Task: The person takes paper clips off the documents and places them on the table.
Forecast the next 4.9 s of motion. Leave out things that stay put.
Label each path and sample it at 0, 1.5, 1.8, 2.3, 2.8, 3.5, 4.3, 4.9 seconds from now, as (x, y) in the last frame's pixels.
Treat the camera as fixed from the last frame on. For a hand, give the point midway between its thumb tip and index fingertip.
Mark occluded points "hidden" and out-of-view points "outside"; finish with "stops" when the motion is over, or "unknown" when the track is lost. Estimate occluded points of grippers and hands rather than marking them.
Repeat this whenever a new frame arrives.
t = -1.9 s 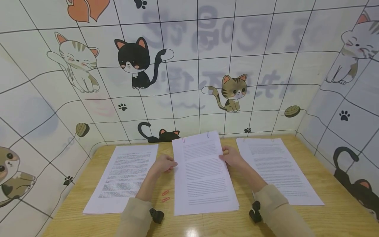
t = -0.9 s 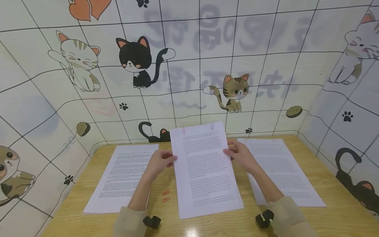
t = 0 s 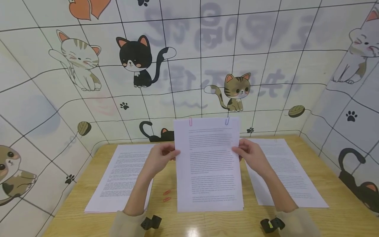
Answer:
stapleless printed paper stack: (208, 165) (208, 174) (208, 174) (208, 175) (210, 178) (211, 176) stops
pink paper clip: (191, 122) (179, 143) (179, 144) (179, 143) (170, 138) (166, 140) (162, 159) (161, 172)
blue paper clip: (227, 121) (218, 134) (219, 135) (220, 135) (220, 133) (221, 131) stops
left hand: (181, 152) (180, 143) (179, 143) (180, 141) (172, 136) (167, 137) (165, 155) (165, 167)

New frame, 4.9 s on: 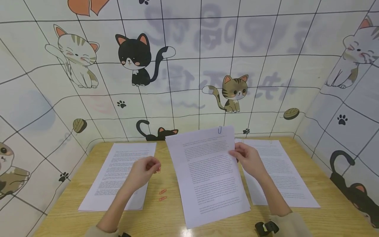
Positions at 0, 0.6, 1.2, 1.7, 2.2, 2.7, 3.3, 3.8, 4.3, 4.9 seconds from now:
pink paper clip: (158, 171) (157, 185) (154, 189) stops
blue paper clip: (220, 130) (219, 130) (220, 130) (219, 130) (217, 131) (216, 132) (214, 133) (212, 134) stops
left hand: (162, 166) (159, 182) (157, 187) (158, 180) (161, 168) (166, 156) (178, 145) (192, 138) (202, 133) (211, 132)
right hand: (232, 152) (232, 152) (233, 152) (232, 153) (231, 154) (230, 154) (229, 155) (227, 155) stops

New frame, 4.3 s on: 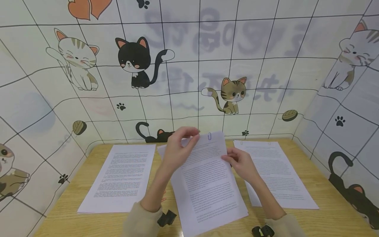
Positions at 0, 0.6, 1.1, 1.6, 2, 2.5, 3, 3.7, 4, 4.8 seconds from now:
blue paper clip: (210, 136) (209, 137) (209, 139) (209, 135) (204, 136) (197, 143) (189, 152) (175, 169) (167, 175) (154, 195)
left hand: (201, 135) (209, 134) (212, 136) (210, 133) (206, 134) (200, 141) (193, 149) (178, 166) (170, 173) (159, 189)

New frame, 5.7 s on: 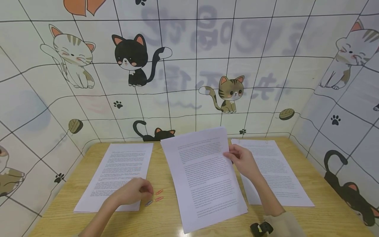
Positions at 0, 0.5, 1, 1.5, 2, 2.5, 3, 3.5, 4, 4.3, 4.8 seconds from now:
stapleless printed paper stack: (204, 178) (204, 177) (204, 177) (203, 174) (203, 170) (199, 162) (196, 162) (195, 164) (194, 169) stops
left hand: (155, 197) (158, 185) (167, 173) (175, 169) (177, 167) (174, 161) (173, 157) (173, 156) (173, 160) (172, 164) (171, 165)
right hand: (227, 153) (227, 154) (227, 153) (228, 152) (229, 150) (226, 150) (222, 153) (219, 155) (217, 161) stops

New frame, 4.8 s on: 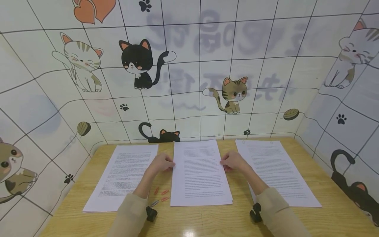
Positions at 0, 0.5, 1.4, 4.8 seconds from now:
left hand: (176, 166) (177, 163) (201, 164) (249, 171)
right hand: (224, 163) (225, 162) (241, 158) unknown

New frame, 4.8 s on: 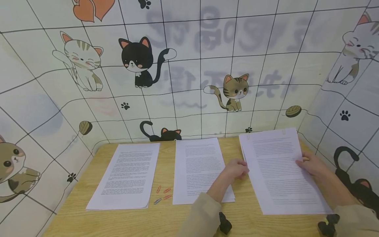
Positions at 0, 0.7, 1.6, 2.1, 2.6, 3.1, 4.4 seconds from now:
printed paper stack with yellow clips: (280, 171) (276, 171) (258, 167) (242, 165) (226, 165) (213, 168) (210, 177)
left hand: (251, 169) (254, 168) (234, 162) (218, 160) (202, 163) (188, 168) (182, 138)

